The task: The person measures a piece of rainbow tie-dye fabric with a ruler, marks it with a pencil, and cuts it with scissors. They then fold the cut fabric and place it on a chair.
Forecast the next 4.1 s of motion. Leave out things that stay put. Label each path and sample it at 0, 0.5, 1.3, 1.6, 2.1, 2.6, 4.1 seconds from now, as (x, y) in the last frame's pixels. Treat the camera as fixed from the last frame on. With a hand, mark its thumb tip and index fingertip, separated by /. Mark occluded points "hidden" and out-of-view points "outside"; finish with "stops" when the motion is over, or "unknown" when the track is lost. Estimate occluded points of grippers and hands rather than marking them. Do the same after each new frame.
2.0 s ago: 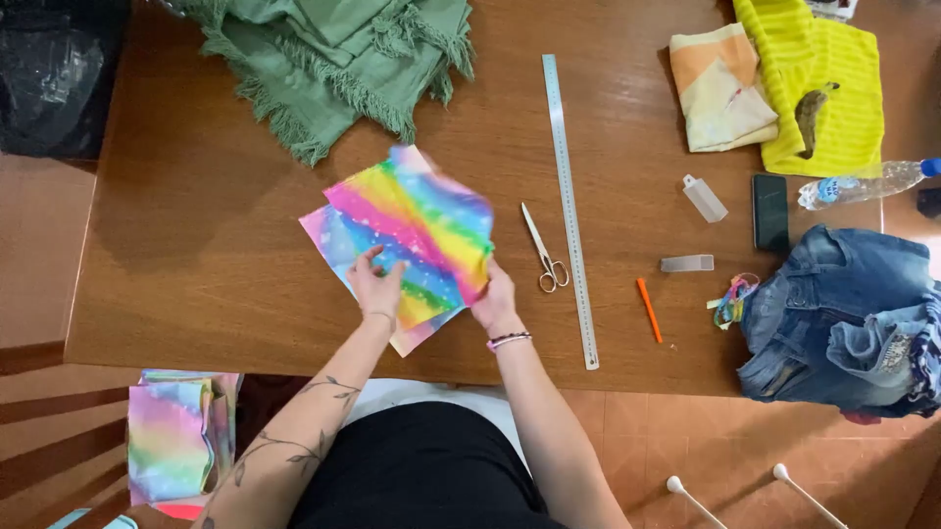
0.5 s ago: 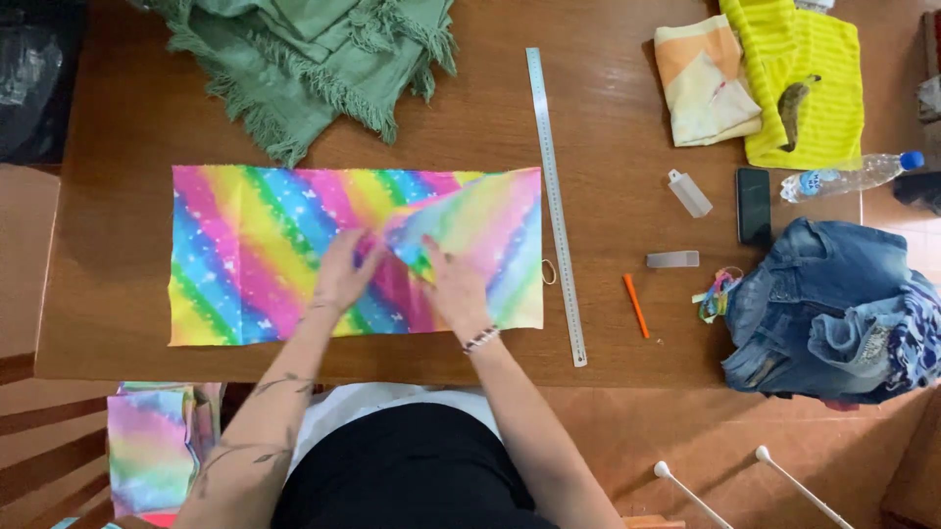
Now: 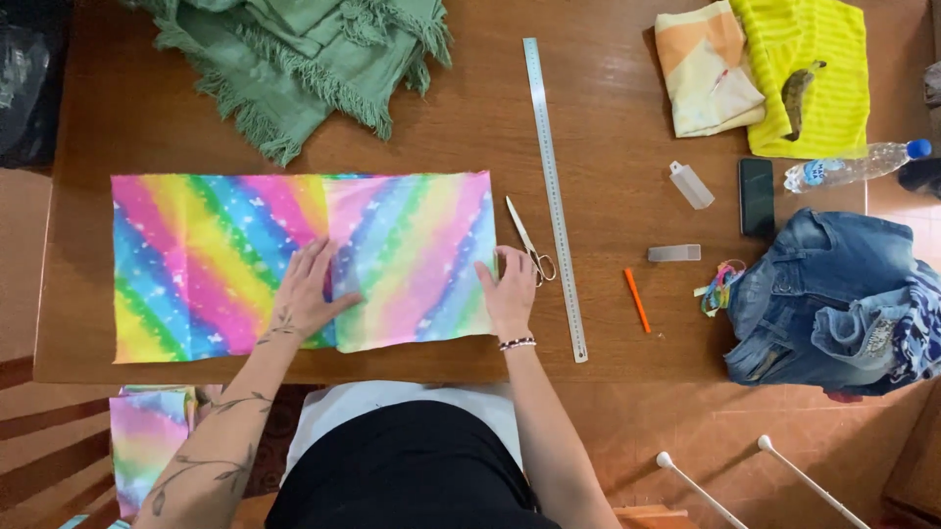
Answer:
rainbow tie-dye fabric: (301, 264) (305, 262) (313, 273) (318, 269) (361, 245) (439, 235) (412, 262)
metal scissors: (531, 247) (531, 247) (536, 245) (538, 246) (602, 209) (592, 228) (592, 228)
left hand: (362, 300)/(335, 245) (359, 291)/(322, 242) (361, 242)/(338, 221) (385, 234)/(370, 229) (422, 214)/(430, 215) (549, 205)/(558, 206) (553, 194)/(548, 189)
right hand: (475, 266)/(497, 252) (500, 249)/(506, 252) (525, 259)/(540, 248) (527, 261)/(539, 251) (585, 225)/(597, 219) (587, 325)/(493, 345) (553, 339)/(560, 351)

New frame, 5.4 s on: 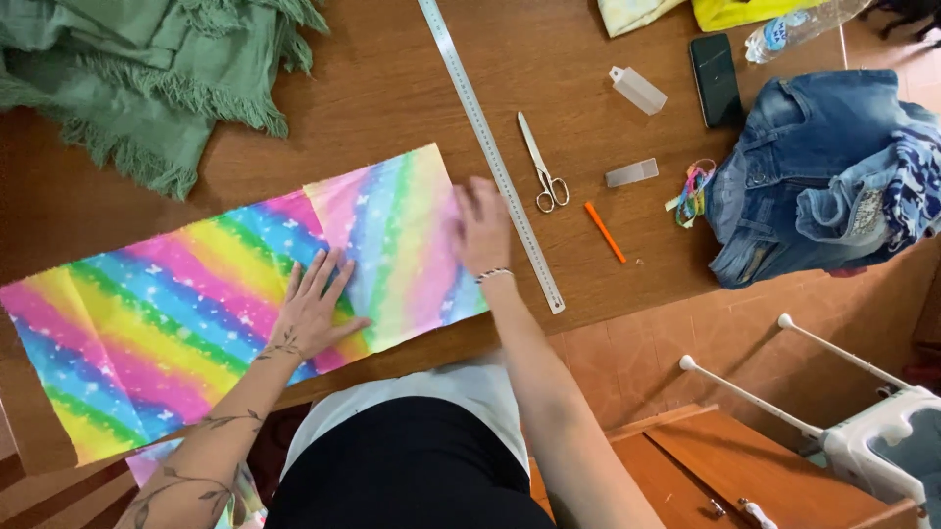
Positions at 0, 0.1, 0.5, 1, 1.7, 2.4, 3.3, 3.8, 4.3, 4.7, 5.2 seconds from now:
rainbow tie-dye fabric: (253, 306) (282, 290) (282, 290) (282, 290) (282, 290) (282, 290) (282, 290) (282, 290) (282, 290) (282, 292) (262, 317)
long metal ruler: (488, 147) (488, 147) (488, 144) (492, 158) (507, 205) (476, 264) (471, 259) (472, 259) (471, 257) (488, 266) (528, 280)
left hand: (373, 321)/(354, 260) (379, 327)/(356, 261) (449, 294)/(455, 233) (460, 259)/(460, 203) (433, 217)/(430, 181) (455, 232)/(438, 185) (454, 232)/(438, 186) (453, 232)/(437, 185) (454, 230)/(436, 185) (457, 254)/(436, 203) (389, 310)/(374, 278)
right hand: (448, 213)/(455, 182) (496, 214)/(517, 194) (543, 305)/(564, 299) (549, 309)/(567, 323) (568, 353)/(564, 372) (536, 380)/(541, 398) (531, 375)/(532, 392) (531, 374)/(531, 395) (523, 364)/(523, 379) (532, 340)/(535, 352) (601, 304)/(624, 311)

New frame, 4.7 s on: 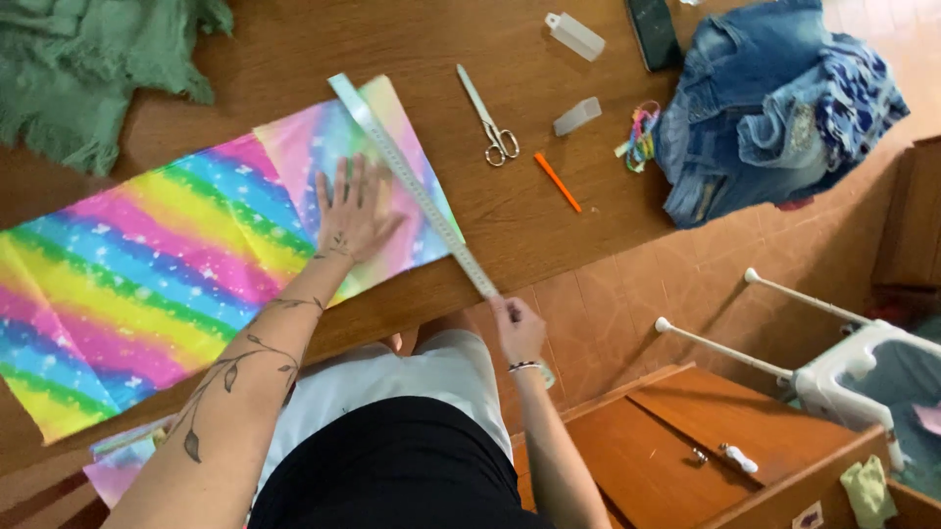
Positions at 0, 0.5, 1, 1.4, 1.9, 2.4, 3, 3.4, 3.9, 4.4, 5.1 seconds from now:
rainbow tie-dye fabric: (213, 257) (203, 286) (180, 280) (191, 278) (191, 278) (191, 278) (193, 280) (191, 279) (191, 276) (180, 277) (183, 284)
long metal ruler: (441, 228) (485, 240) (485, 223) (482, 221) (480, 219) (480, 218) (460, 166) (462, 174) (463, 175) (466, 172) (451, 223)
left hand: (406, 214)/(379, 164) (339, 277)/(320, 244) (220, 280)/(154, 262) (327, 256)/(308, 234) (418, 248)/(378, 219) (417, 247)/(378, 218) (325, 256)/(294, 257) (323, 255)/(315, 260) (327, 256)/(315, 259) (291, 266)/(274, 264) (284, 324)/(264, 320)
right hand: (493, 298)/(497, 311) (558, 256)/(581, 261) (553, 223)/(586, 231) (553, 228)/(578, 226) (549, 224)/(573, 225) (548, 222)/(573, 225) (557, 208)/(567, 218) (555, 211)/(565, 220) (553, 215)/(562, 223) (554, 211)/(563, 220) (534, 233)/(550, 235)

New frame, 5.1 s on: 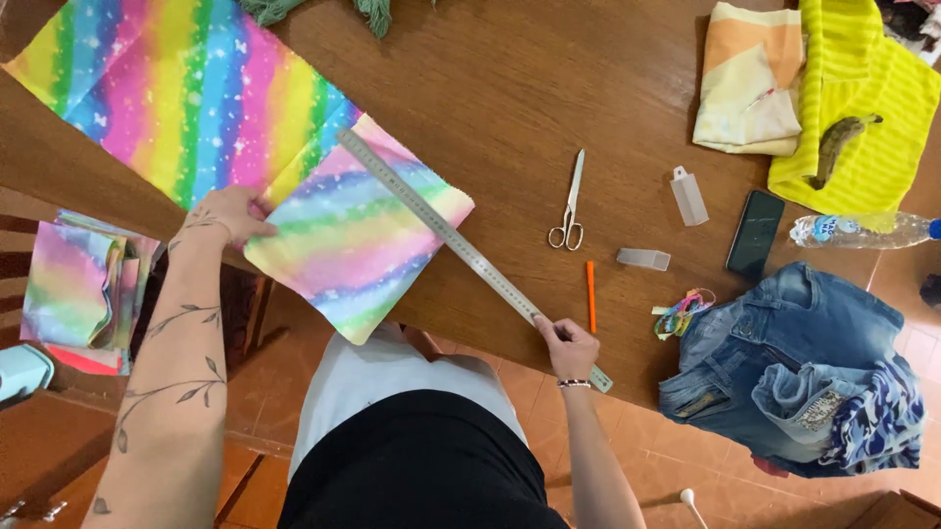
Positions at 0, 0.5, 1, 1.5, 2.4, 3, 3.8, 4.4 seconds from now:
long metal ruler: (476, 260) (479, 268) (480, 266) (479, 262) (480, 259) (488, 239) (476, 242) (476, 259)
left hand: (283, 235)/(271, 219) (277, 234)/(269, 219) (290, 211)/(279, 198) (412, 228)/(383, 180) (325, 174)/(305, 153) (322, 174)/(317, 171) (319, 161)/(309, 164) (411, 220)/(382, 175)

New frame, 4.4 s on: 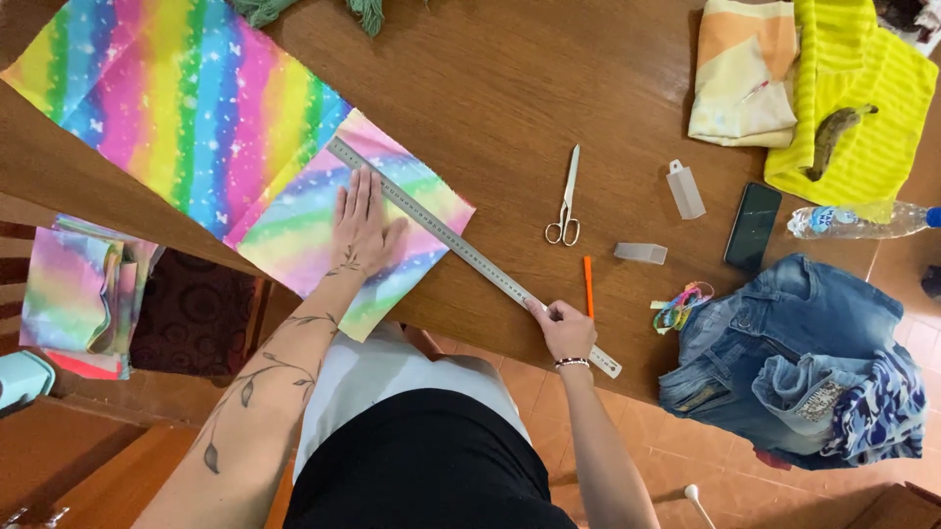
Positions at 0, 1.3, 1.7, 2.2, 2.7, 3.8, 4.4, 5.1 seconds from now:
rainbow tie-dye fabric: (235, 147) (235, 147) (235, 147) (250, 136) stops
long metal ruler: (473, 257) (474, 255) (479, 247) (454, 236) (450, 293) (449, 292) (514, 227) (511, 192)
left hand: (407, 219)/(378, 175) (417, 228)/(375, 173) (375, 240)/(353, 194) (389, 223)/(356, 188) (344, 265)/(303, 237) (390, 294)/(307, 234) (399, 293)/(326, 230) (418, 285)/(388, 211)
right hand: (527, 303)/(543, 321) (524, 300)/(540, 318) (528, 303)/(541, 319) (524, 305)/(534, 318) (513, 332)/(532, 341) (507, 331)/(530, 345) (543, 305)/(547, 320) (528, 306)/(547, 292)

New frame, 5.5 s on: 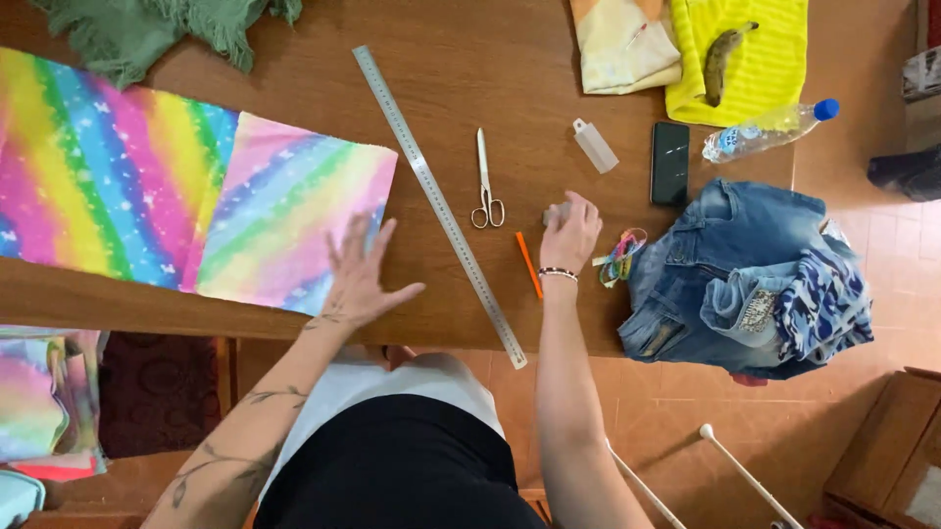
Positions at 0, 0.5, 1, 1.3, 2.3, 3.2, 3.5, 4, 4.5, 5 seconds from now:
rainbow tie-dye fabric: (154, 188) (154, 188) (154, 188) (154, 188) (154, 188) (154, 188) (154, 188) (146, 191) (137, 186) (134, 188)
clear plastic pin box: (556, 216) (337, 213) (238, 204) (238, 203) (274, 66) stops
left hand: (427, 292)/(395, 217) (324, 224)/(336, 197) (179, 203)/(217, 167) (237, 215)/(238, 190) (284, 86)/(280, 50) (234, 171)/(242, 151) (236, 174)/(245, 149) (234, 178)/(243, 158) (237, 182)/(237, 167) (229, 181)/(231, 137)
right hand: (554, 208)/(568, 195) (353, 208)/(347, 194) (265, 210)/(272, 197) (247, 199)/(246, 191) (310, 220)/(303, 213) (240, 176)/(249, 177) (241, 177)/(252, 177) (221, 164)/(237, 167) (227, 163)/(245, 171) (252, 185)/(272, 189)

